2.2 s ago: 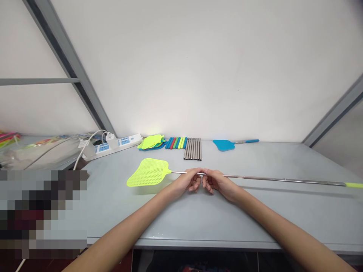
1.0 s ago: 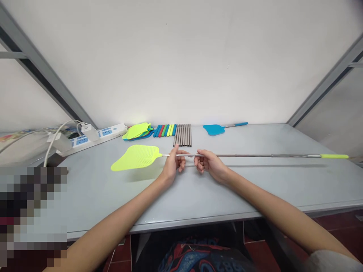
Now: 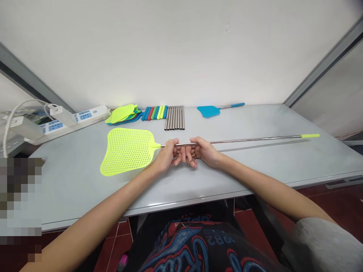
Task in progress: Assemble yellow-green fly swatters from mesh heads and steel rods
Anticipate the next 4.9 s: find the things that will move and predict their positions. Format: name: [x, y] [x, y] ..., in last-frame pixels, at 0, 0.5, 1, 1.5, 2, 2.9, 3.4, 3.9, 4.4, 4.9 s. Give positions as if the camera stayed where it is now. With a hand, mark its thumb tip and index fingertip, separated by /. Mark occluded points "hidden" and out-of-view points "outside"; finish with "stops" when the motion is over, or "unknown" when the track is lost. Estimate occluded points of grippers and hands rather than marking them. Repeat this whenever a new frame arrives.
left hand: [179, 140]/[184, 159] [175, 134]/[182, 148] [157, 128]/[170, 139] [167, 133]/[178, 143] [168, 136]/[179, 147] [183, 140]/[181, 155] [178, 136]/[179, 152] [153, 130]/[166, 138] [152, 131]/[163, 134] [150, 135]/[161, 140]
right hand: [190, 140]/[190, 159] [188, 137]/[187, 155] [187, 137]/[186, 155] [191, 137]/[188, 154] [190, 138]/[188, 157] [187, 143]/[187, 169] [187, 139]/[190, 158] [189, 133]/[197, 145] [199, 126]/[198, 141] [193, 137]/[192, 155]

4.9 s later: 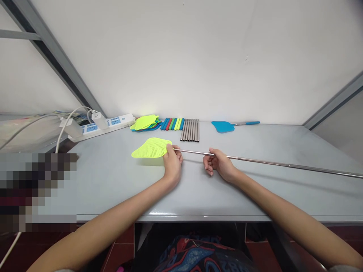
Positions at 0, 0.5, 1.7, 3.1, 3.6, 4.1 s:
yellow-green fly swatter with telescopic steel rod: [235, 158] [235, 161] [244, 161] [250, 152] [239, 138] [242, 138]
left hand: [170, 144]/[179, 149] [175, 148]/[185, 154] [188, 152]/[199, 157] [188, 142]/[195, 151] [178, 140]/[186, 149] [181, 142]/[187, 150]
right hand: [209, 149]/[207, 167] [207, 152]/[203, 172] [205, 153]/[204, 174] [212, 141]/[219, 157] [227, 133]/[230, 146] [239, 127]/[238, 140]

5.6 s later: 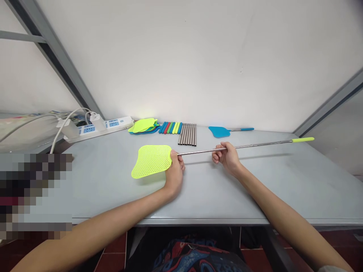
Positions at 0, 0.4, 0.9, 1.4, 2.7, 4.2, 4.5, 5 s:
yellow-green fly swatter with telescopic steel rod: [230, 148] [230, 150] [230, 153] [232, 156] [231, 156] [224, 159] [229, 156] [221, 155]
left hand: [175, 150]/[180, 160] [176, 150]/[182, 161] [178, 149]/[183, 161] [181, 150]/[185, 162] [187, 147]/[187, 158] [195, 160]/[202, 172] [194, 159]/[202, 170] [194, 157]/[199, 168]
right hand: [222, 143]/[225, 154] [219, 145]/[221, 157] [216, 148]/[215, 159] [213, 150]/[210, 163] [209, 149]/[204, 162] [200, 154]/[205, 172] [205, 151]/[215, 166] [211, 147]/[216, 163]

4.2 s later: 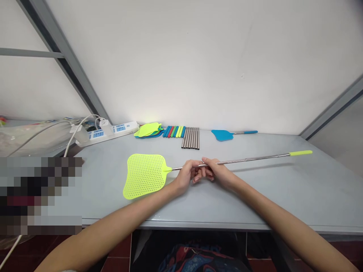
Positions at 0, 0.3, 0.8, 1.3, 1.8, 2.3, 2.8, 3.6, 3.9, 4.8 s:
yellow-green fly swatter with telescopic steel rod: [227, 162] [231, 160] [224, 159] [225, 158] [227, 164] [229, 171] [227, 165] stops
left hand: [198, 163]/[205, 176] [197, 163]/[205, 174] [197, 161]/[202, 172] [201, 163]/[207, 178] [198, 164]/[202, 182] [201, 167]/[200, 189] [202, 163]/[204, 186] [197, 158]/[200, 174] [197, 158]/[199, 172] [198, 158]/[200, 171]
right hand: [203, 158]/[208, 176] [208, 155]/[217, 170] [213, 150]/[219, 167] [211, 154]/[219, 170] [210, 158]/[215, 177] [206, 162]/[211, 184] [206, 159]/[206, 179] [204, 157]/[202, 174] stops

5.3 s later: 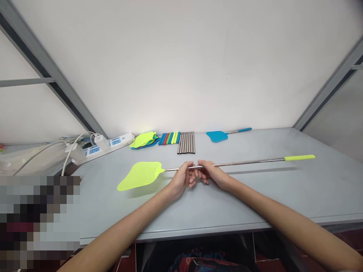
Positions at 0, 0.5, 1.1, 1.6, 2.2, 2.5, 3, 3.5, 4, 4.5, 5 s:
yellow-green fly swatter with telescopic steel rod: [220, 165] [219, 164] [218, 164] [219, 165] [213, 165] [212, 165] [210, 165] [211, 165] stops

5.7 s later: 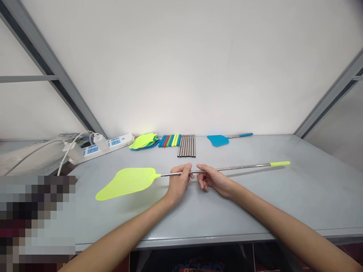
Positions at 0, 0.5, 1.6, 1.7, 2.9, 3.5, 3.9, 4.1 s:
left hand: [191, 165]/[192, 179] [192, 165]/[193, 179] [186, 161]/[194, 177] [186, 162]/[195, 177] [194, 171]/[199, 201] [189, 161]/[202, 185] [163, 154]/[180, 161] [157, 157]/[170, 157]
right hand: [199, 165]/[202, 186] [199, 166]/[204, 180] [209, 155]/[204, 170] [212, 153]/[210, 170] [203, 169]/[207, 193] [201, 166]/[207, 185] [207, 161]/[214, 177] [208, 161]/[214, 177]

